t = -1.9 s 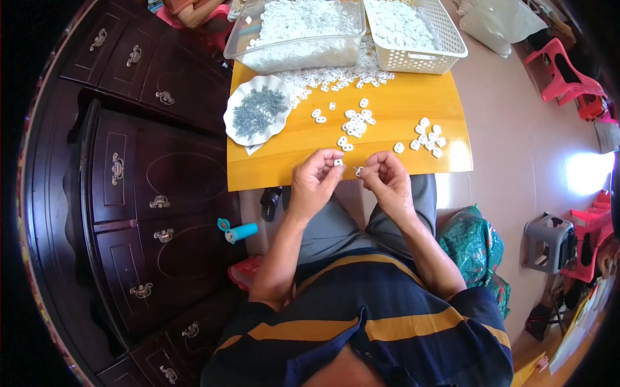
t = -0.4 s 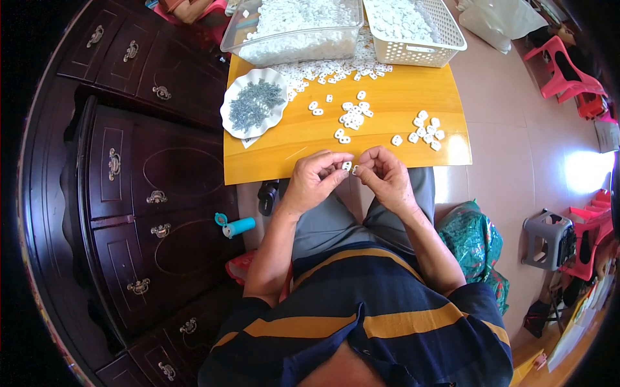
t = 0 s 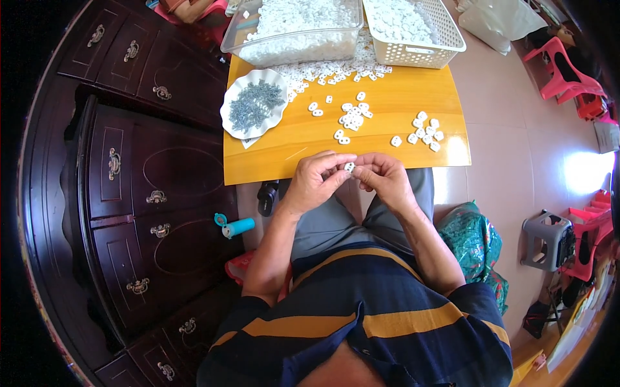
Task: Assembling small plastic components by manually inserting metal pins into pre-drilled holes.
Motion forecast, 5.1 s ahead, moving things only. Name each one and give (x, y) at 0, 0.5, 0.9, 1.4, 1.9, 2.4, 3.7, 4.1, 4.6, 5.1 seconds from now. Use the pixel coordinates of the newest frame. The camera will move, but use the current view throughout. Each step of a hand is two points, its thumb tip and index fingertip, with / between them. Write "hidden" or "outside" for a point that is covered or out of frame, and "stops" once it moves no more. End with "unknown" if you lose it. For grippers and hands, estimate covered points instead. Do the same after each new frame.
white two-hole plastic cover: (349, 166) (350, 167) (351, 172) (355, 170) (358, 163) (358, 159) (355, 174) (356, 173) (359, 175) (364, 175)
left hand: (347, 174)/(353, 158) (356, 175)/(353, 154) (356, 180)/(355, 162) (360, 176)/(360, 160) (358, 173)/(354, 156) (358, 167)/(354, 172) (359, 184)/(360, 159) (359, 181)/(360, 161) (364, 182)/(364, 166) (368, 182)/(367, 167)
right hand: (356, 168)/(355, 165) (355, 166)/(351, 167) (358, 164)/(350, 174) (364, 163)/(357, 174) (364, 161)/(357, 167) (365, 159)/(358, 163) (359, 169)/(355, 177) (360, 169)/(355, 177) (364, 173)/(360, 179) (371, 172)/(365, 179)

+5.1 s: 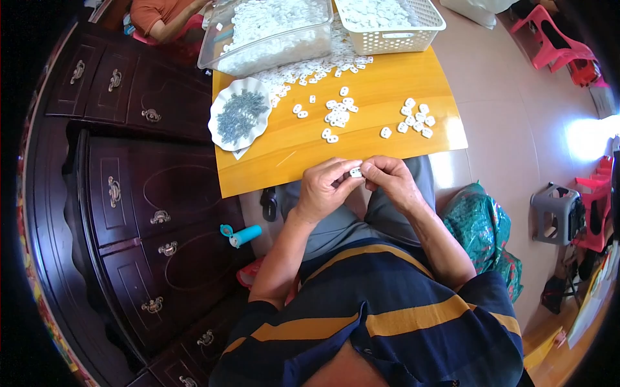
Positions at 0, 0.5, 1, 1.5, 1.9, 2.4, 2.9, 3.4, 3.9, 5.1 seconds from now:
white two-hole plastic cover: (356, 172) (374, 157) (401, 134) (399, 139) stops
left hand: (361, 178)/(358, 163) (344, 160)/(342, 145) (341, 119)/(341, 110) (342, 116)/(342, 111) (346, 112)/(342, 114) (327, 132)/(323, 132) (323, 150)/(323, 149) (348, 161)/(348, 159) (350, 166)/(351, 164) (351, 163)/(353, 151)
right hand: (363, 167)/(358, 175) (380, 157)/(381, 161) (407, 133)/(412, 137) (408, 134)/(413, 136) (399, 133)/(404, 134) (359, 108)/(364, 105) (362, 110)/(367, 109) (359, 153)/(357, 153) (359, 167)/(356, 160) (366, 162)/(361, 159)

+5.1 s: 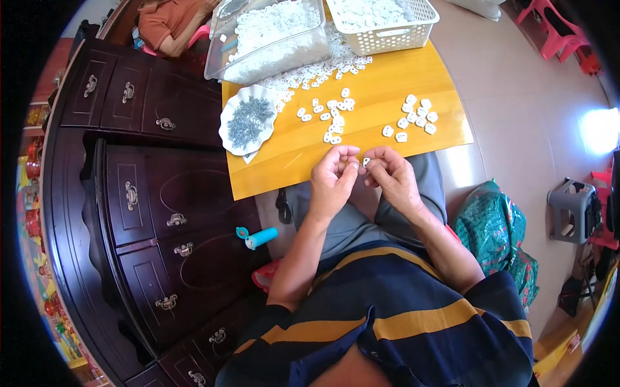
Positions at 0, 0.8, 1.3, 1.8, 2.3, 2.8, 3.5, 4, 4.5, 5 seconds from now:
small white plastic insert: (366, 162) (365, 164) (372, 156) (372, 156) (372, 156) (381, 147) (370, 158) (369, 160) (367, 164) (362, 166)
white two-hole plastic cover: (335, 140) (335, 140) (335, 140) (339, 146) (341, 149) (391, 190) (356, 170) (348, 165) (355, 166) (360, 165)
left hand: (355, 163)/(356, 151) (357, 164)/(358, 152) (330, 146)/(331, 137) (339, 149)/(334, 144) (343, 153)/(337, 147) (392, 193)/(393, 185) (355, 171)/(356, 163) (346, 165)/(348, 155) (353, 169)/(353, 156) (353, 168)/(356, 157)
right hand: (371, 162)/(365, 159) (367, 166)/(364, 163) (375, 157)/(372, 154) (376, 156)/(372, 154) (374, 157)/(371, 154) (386, 147)/(382, 144) (373, 158)/(369, 155) (373, 161)/(370, 158) (371, 164)/(369, 161) (367, 167)/(365, 164)

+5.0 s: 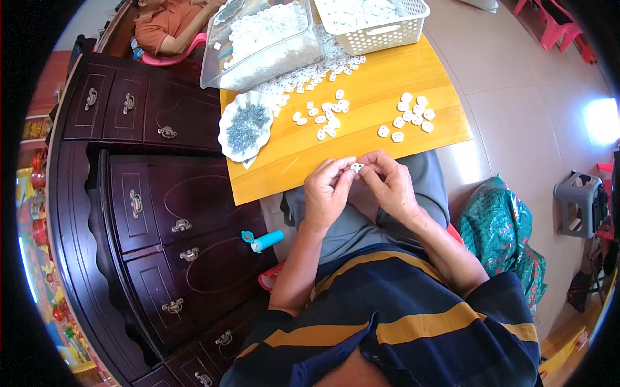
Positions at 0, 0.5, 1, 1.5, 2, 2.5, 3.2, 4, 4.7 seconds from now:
white two-hole plastic cover: (356, 167) (359, 166) (358, 172) (358, 173) (362, 156) (379, 109) stops
left hand: (350, 170)/(352, 158) (362, 175)/(360, 152) (361, 175)/(359, 159) (362, 176)/(361, 160) (366, 161)/(364, 149) (374, 134)/(367, 116) (390, 137)/(384, 137) (388, 136)/(383, 132) (384, 138)/(380, 123)
right hand: (364, 169)/(362, 165) (363, 162)/(358, 167) (364, 161)/(358, 172) (365, 164)/(360, 177) (379, 152)/(373, 154) (413, 132)/(408, 132) (422, 143)/(417, 142) stops

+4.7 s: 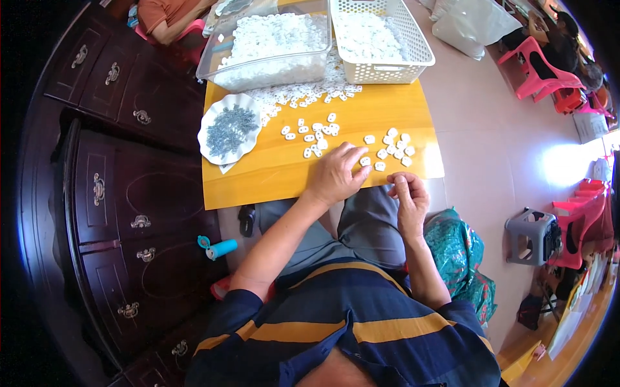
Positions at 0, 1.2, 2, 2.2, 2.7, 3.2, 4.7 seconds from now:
pinch of small metal pins: hidden hidden (240, 137) (242, 135) (237, 135) hidden (323, 137)
left hand: (366, 166)/(365, 152) (243, 140)/(238, 131) (244, 138)/(243, 133) (243, 137)/(243, 133) (241, 137)/(240, 136) (314, 136)/(313, 135) (307, 164)/(305, 164)
right hand: (399, 178)/(394, 177) (317, 158)/(310, 139) (321, 161)/(320, 143) (318, 154)/(319, 138) (331, 167)/(328, 154) (335, 175)/(331, 168) (348, 133)/(349, 125)

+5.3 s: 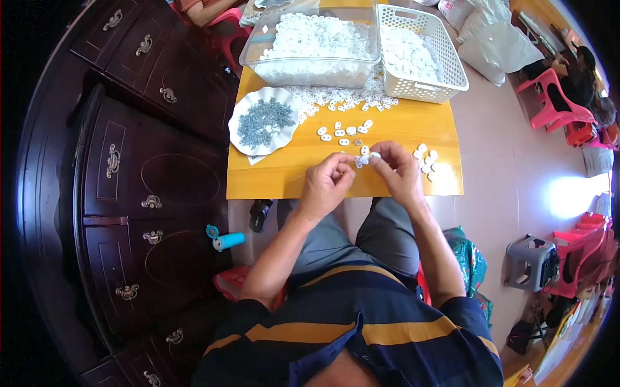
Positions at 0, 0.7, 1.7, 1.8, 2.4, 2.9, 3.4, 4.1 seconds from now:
small white plastic insert: (374, 157) (364, 179) (367, 190) (369, 191) (374, 195) stops
left hand: (350, 172)/(351, 166) (354, 181)/(354, 177) (360, 190)/(360, 189) (362, 191)/(360, 189) (358, 192)/(363, 189) (364, 191)/(365, 185) stops
right hand: (372, 159)/(374, 155) (367, 176)/(369, 176) (367, 191)/(370, 190) (370, 191)/(370, 190) (373, 197)/(370, 193) (374, 195)/(373, 187) stops

